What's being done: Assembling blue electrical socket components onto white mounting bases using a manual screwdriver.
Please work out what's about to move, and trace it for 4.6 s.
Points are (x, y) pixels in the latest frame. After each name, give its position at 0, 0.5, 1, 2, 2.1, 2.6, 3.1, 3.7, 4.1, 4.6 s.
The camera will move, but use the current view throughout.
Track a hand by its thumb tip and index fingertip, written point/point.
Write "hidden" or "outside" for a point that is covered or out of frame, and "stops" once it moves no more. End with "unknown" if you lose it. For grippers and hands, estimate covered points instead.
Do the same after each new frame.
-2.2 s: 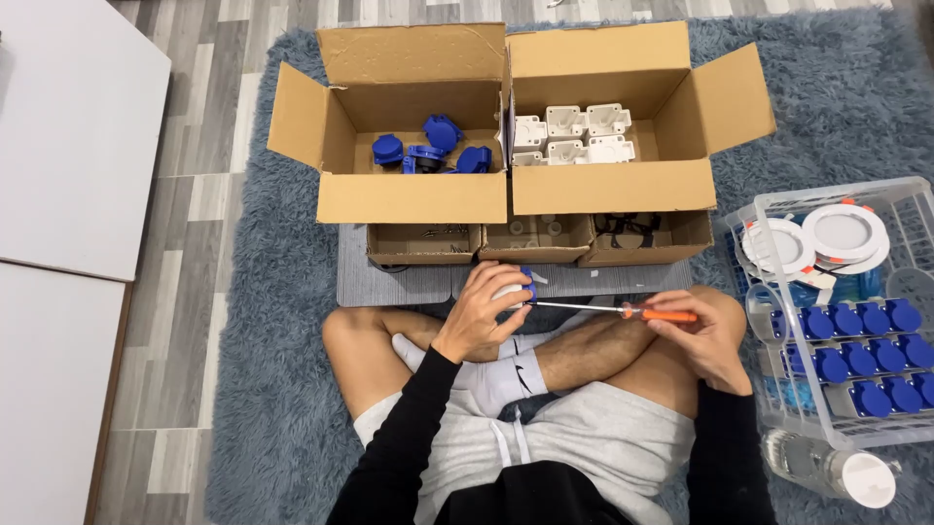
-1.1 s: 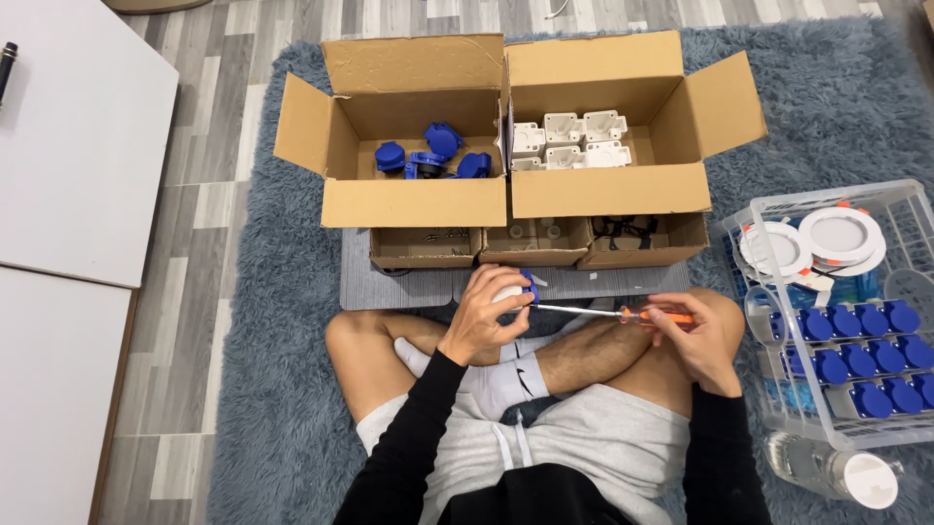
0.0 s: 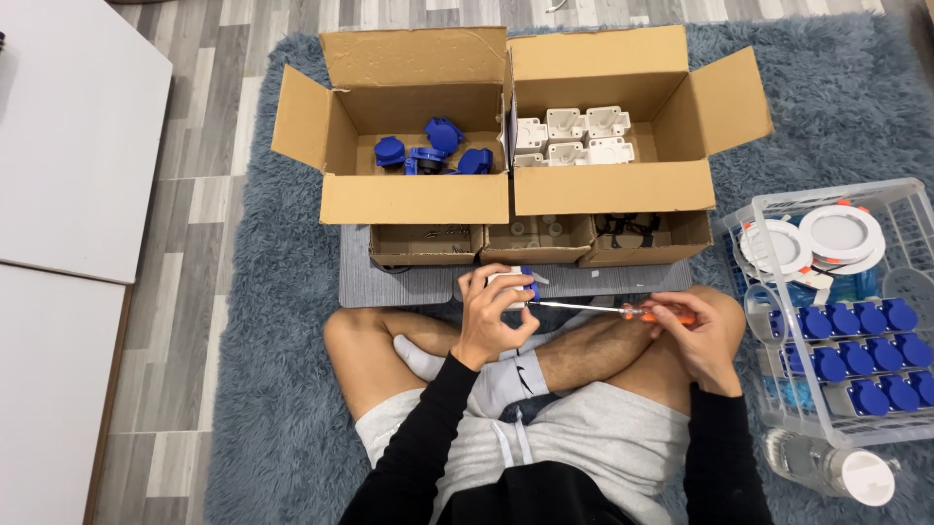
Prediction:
orange-handled screwdriver: (625, 311) (626, 313) (627, 315) (628, 316) (630, 317) (636, 316) (642, 321) (645, 319) (582, 330) (547, 347)
left hand: (527, 307)/(534, 298) (527, 307)/(535, 298) (530, 308)/(536, 299) (532, 307)/(537, 304) (532, 308)/(538, 305) (536, 301)/(542, 297) (504, 281)/(510, 279) (459, 251)/(455, 253) (539, 311)/(543, 281) (528, 316)/(546, 290)
right hand: (653, 309)/(653, 292) (654, 310)/(648, 297) (647, 325)/(651, 302) (654, 322)/(652, 310) (658, 325)/(657, 313) (664, 325)/(664, 314) (674, 322)/(671, 313) (679, 320)/(672, 311) (598, 336)/(599, 328) (550, 370)/(545, 362)

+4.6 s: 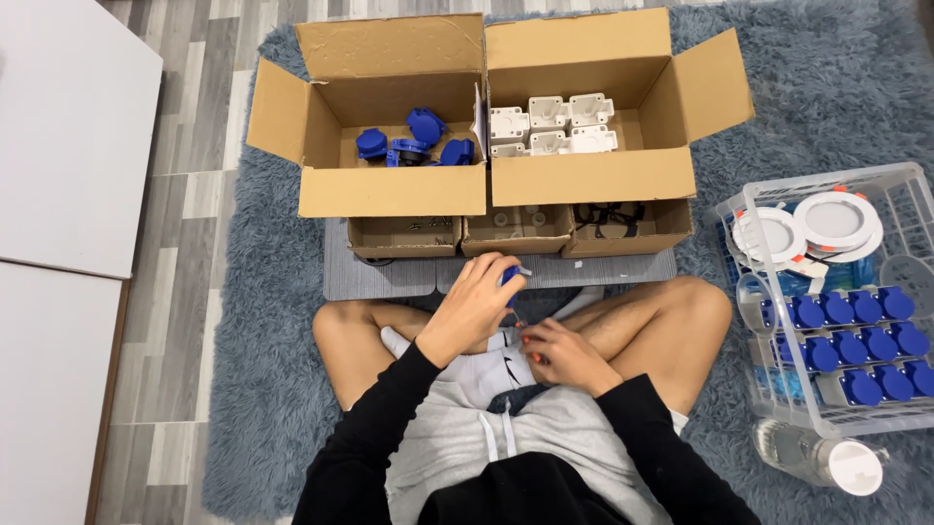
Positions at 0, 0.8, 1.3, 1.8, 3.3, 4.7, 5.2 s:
orange-handled screwdriver: (528, 338) (516, 357) (515, 361) (514, 366) (531, 338) (527, 332) (543, 344)
blue socket with flip lid: (509, 276) (492, 293) (518, 348) (506, 337) (436, 315) (473, 334) (430, 321)
left hand: (505, 308)/(521, 282) (504, 314)/(502, 290) (531, 371)/(525, 347) (525, 358)/(513, 338) (417, 317)/(438, 294) (488, 337)/(481, 312) (452, 335)/(447, 309)
right hand: (532, 361)/(526, 353) (523, 368)/(519, 357) (537, 332)/(529, 321) (551, 318)/(541, 314) (532, 351)/(524, 335) (538, 351)/(530, 325) (558, 365)/(556, 340)

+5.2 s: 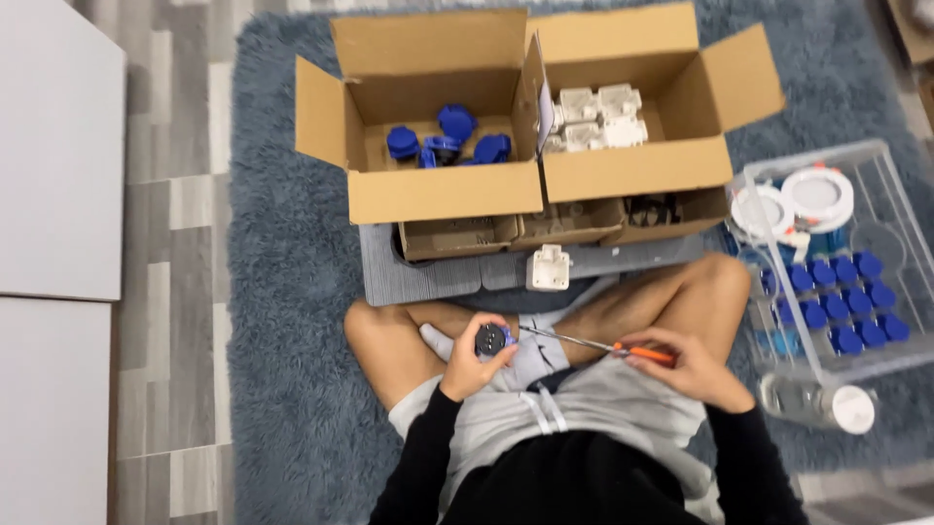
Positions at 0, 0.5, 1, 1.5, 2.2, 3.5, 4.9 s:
orange-handled screwdriver: (610, 347) (612, 342) (624, 310) (630, 310) (615, 326) (617, 327) (610, 326)
blue socket with flip lid: (492, 340) (501, 328) (524, 310) (541, 297) (523, 306) (521, 311) (513, 308)
left hand: (513, 349)/(503, 324) (524, 330)/(514, 313) (543, 314)/(531, 293) (556, 302)/(550, 282) (539, 310)/(533, 288) (534, 317)/(529, 297) (529, 311)/(522, 292)
right hand: (626, 365)/(617, 340) (631, 358)/(625, 343) (648, 326)/(639, 309) (645, 321)/(642, 295) (630, 342)/(627, 318) (635, 344)/(626, 319) (627, 342)/(619, 314)

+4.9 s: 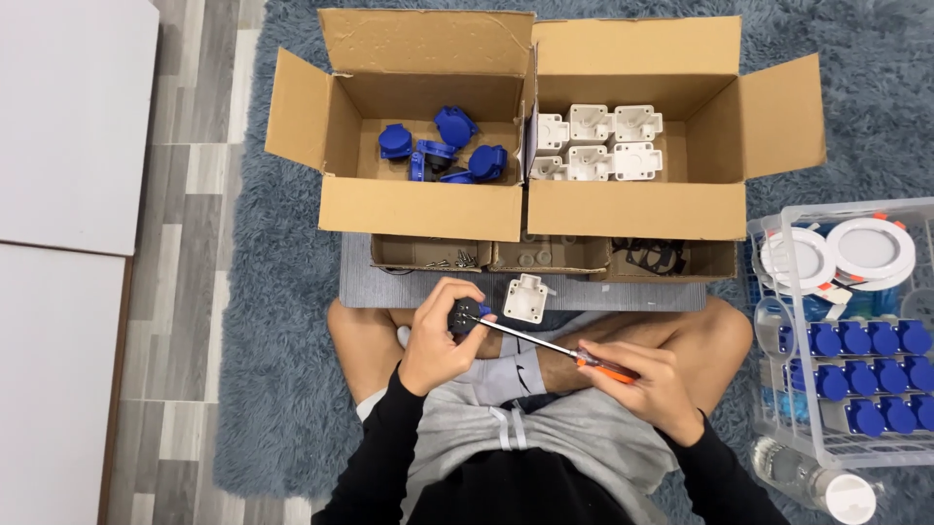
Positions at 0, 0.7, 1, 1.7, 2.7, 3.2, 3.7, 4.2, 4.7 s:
orange-handled screwdriver: (572, 354) (576, 354) (572, 363) (571, 370) (537, 401) (523, 417) (546, 392) (527, 363) (525, 359)
blue socket with flip lid: (467, 316) (472, 314) (475, 317) (477, 323) (447, 360) (442, 370) (433, 360) (487, 387) (505, 390)
left hand: (485, 322)/(480, 302) (490, 319)/(480, 301) (492, 322)/(485, 302) (494, 330)/(490, 310) (464, 365)/(458, 349) (456, 374)/(452, 358) (455, 363)/(439, 345) (511, 396)/(505, 370) (496, 369)/(519, 370)
right hand: (587, 375)/(586, 344) (595, 365)/(596, 343) (589, 377)/(576, 363) (588, 386)/(581, 368) (545, 416)/(542, 399) (534, 425)/(522, 432) (555, 407)/(544, 393) (527, 377)/(524, 351) (495, 411)/(501, 365)

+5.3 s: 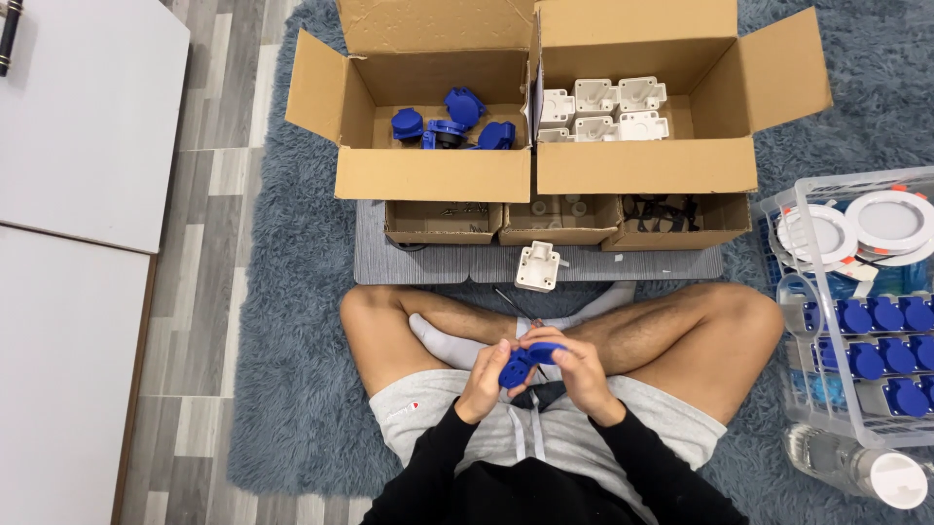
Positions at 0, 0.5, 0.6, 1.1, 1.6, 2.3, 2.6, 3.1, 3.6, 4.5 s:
blue socket with flip lid: (522, 363) (521, 363) (517, 363) (518, 356) (516, 358) (518, 358) (525, 356) (526, 345) (528, 339) (527, 335)
left hand: (503, 337)/(531, 359) (506, 334)/(528, 365) (502, 332)/(531, 349) (503, 329)/(530, 336) (496, 329)/(529, 344) (504, 331)/(535, 334) (507, 331)/(534, 329) (524, 338)/(532, 321) (546, 366)/(529, 318) (542, 360)/(524, 312)
right hand: (556, 348)/(525, 344) (550, 350)/(528, 340) (527, 380)/(518, 339) (503, 376)/(513, 326) (521, 374)/(518, 336) (541, 359)/(525, 332) (509, 383)/(517, 330) (512, 371)/(526, 319) (538, 345)/(533, 318) (543, 343)/(539, 318)

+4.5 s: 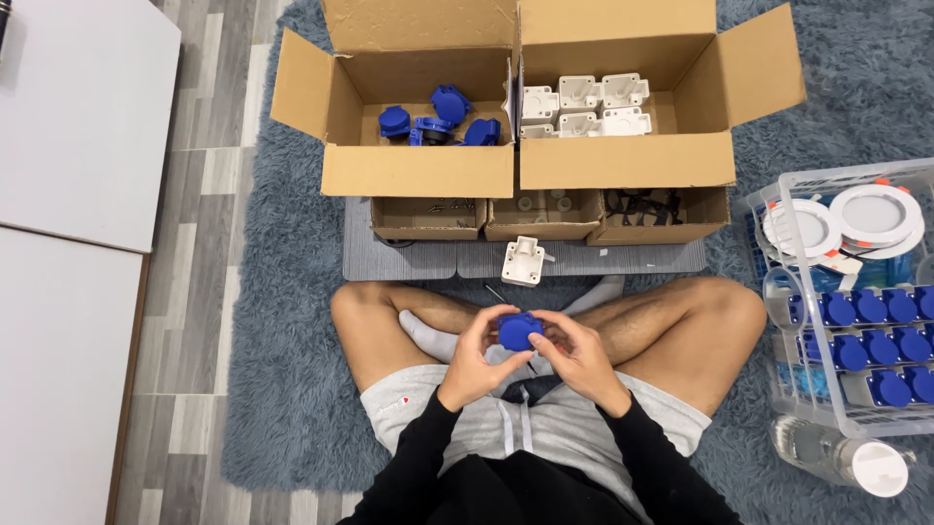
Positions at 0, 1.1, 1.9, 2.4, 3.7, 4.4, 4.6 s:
left hand: (532, 357)/(515, 308) (522, 343)/(525, 317) (530, 362)/(516, 311) (520, 343)/(523, 316) (517, 337)/(513, 308) (520, 344)/(513, 308) (505, 329)/(517, 314)
right hand: (534, 340)/(530, 315) (538, 342)/(528, 325) (536, 339)/(530, 320) (534, 342)/(530, 322) (537, 339)/(532, 317) (537, 339)/(532, 315) (530, 349)/(527, 334)

